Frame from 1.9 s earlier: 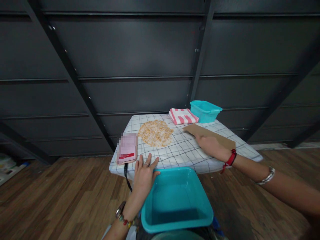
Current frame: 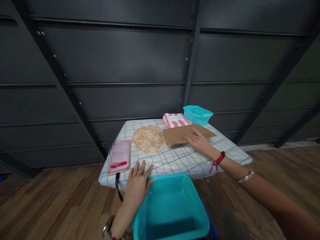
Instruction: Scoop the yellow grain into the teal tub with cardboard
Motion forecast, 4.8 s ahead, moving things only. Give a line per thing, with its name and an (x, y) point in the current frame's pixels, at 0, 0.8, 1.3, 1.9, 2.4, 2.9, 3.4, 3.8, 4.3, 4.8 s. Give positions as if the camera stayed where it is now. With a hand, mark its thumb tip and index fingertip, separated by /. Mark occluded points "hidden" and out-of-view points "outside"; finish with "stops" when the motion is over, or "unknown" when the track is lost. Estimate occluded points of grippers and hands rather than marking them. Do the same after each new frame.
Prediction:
brown cardboard sheet: (187, 134) (188, 136) (189, 138) (191, 141) (193, 141) (195, 143) (196, 145) (197, 148) (197, 152) (190, 150)
right hand: (190, 139)/(182, 138) (193, 139)/(185, 140) (194, 141)/(186, 141) (199, 144)/(188, 143) (202, 145)/(191, 144) (205, 148)/(194, 147) (205, 149)/(194, 148) (207, 152)/(195, 152) (207, 154)/(196, 155) (202, 152)/(189, 153)

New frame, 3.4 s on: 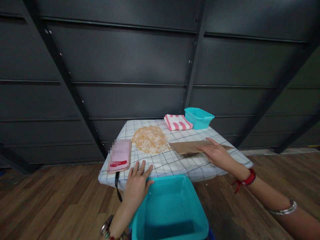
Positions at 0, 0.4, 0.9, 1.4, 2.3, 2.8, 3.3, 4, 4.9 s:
brown cardboard sheet: (197, 147) (198, 150) (198, 154) (192, 152) (192, 152) (193, 157) (199, 151) (207, 158) (201, 150)
right hand: (206, 151)/(195, 150) (208, 154)/(196, 153) (208, 156)/(197, 157) (203, 154)/(190, 155) (199, 152)/(190, 153) (200, 155)/(192, 159) (208, 150)/(200, 152) (218, 157)/(208, 160) (209, 150)/(200, 152)

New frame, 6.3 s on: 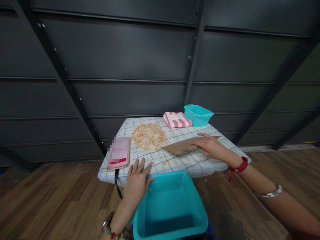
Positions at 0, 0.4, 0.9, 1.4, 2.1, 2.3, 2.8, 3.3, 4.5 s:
brown cardboard sheet: (190, 145) (197, 149) (193, 154) (195, 164) (188, 133) (180, 132) (182, 132) (183, 133) (186, 134)
right hand: (198, 145)/(189, 146) (208, 148)/(199, 150) (202, 152)/(195, 155) (209, 163)/(198, 170) (195, 135)/(186, 135) (188, 135)/(180, 134) (190, 136)/(182, 135) (191, 136)/(182, 134) (194, 136)/(186, 137)

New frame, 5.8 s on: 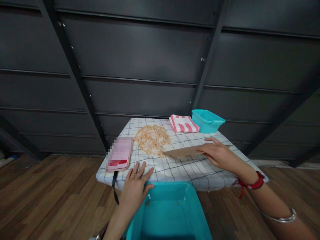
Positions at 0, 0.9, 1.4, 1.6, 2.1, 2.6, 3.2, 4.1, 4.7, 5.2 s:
brown cardboard sheet: (194, 150) (194, 160) (197, 164) (196, 169) (198, 169) (203, 172) (202, 171) (203, 173) (202, 167) (201, 166)
right hand: (205, 151)/(197, 154) (203, 160)/(196, 161) (205, 165)/(199, 167) (207, 169)/(198, 170) (209, 169)/(201, 171) (216, 173)/(207, 176) (213, 172)/(206, 174) (214, 171)/(207, 174) (212, 166)/(204, 167) (211, 165)/(204, 165)

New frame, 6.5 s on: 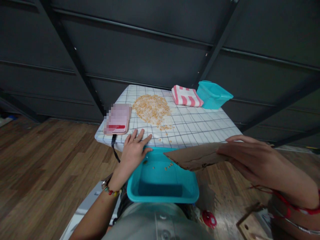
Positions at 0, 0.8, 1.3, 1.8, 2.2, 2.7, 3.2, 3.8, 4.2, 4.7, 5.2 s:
brown cardboard sheet: (214, 154) (212, 147) (209, 135) (196, 125) (198, 132) (197, 132) (196, 131) (198, 131) (201, 130) (200, 137) (201, 137)
right hand: (229, 154)/(217, 155) (229, 147)/(218, 147) (217, 136)/(211, 138) (202, 126)/(199, 127) (207, 131)/(200, 134) (205, 132)/(198, 134) (202, 130)/(198, 134) (205, 131)/(200, 134) (208, 131)/(203, 134) (209, 137)/(203, 141) (210, 138)/(204, 141)

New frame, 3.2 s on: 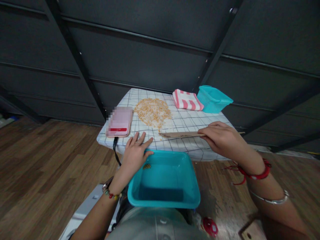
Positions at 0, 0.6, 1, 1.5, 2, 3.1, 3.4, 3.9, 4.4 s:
brown cardboard sheet: (198, 135) (199, 135) (202, 134) (201, 141) (202, 141) (202, 144) (200, 142) (204, 145) (213, 148)
right hand: (203, 134)/(200, 137) (206, 135)/(201, 138) (209, 135)/(204, 137) (210, 140)/(204, 144) (211, 141)/(205, 144) (213, 144)/(206, 147) (210, 142)/(204, 147) (216, 145)/(208, 147) (227, 149)/(217, 151)

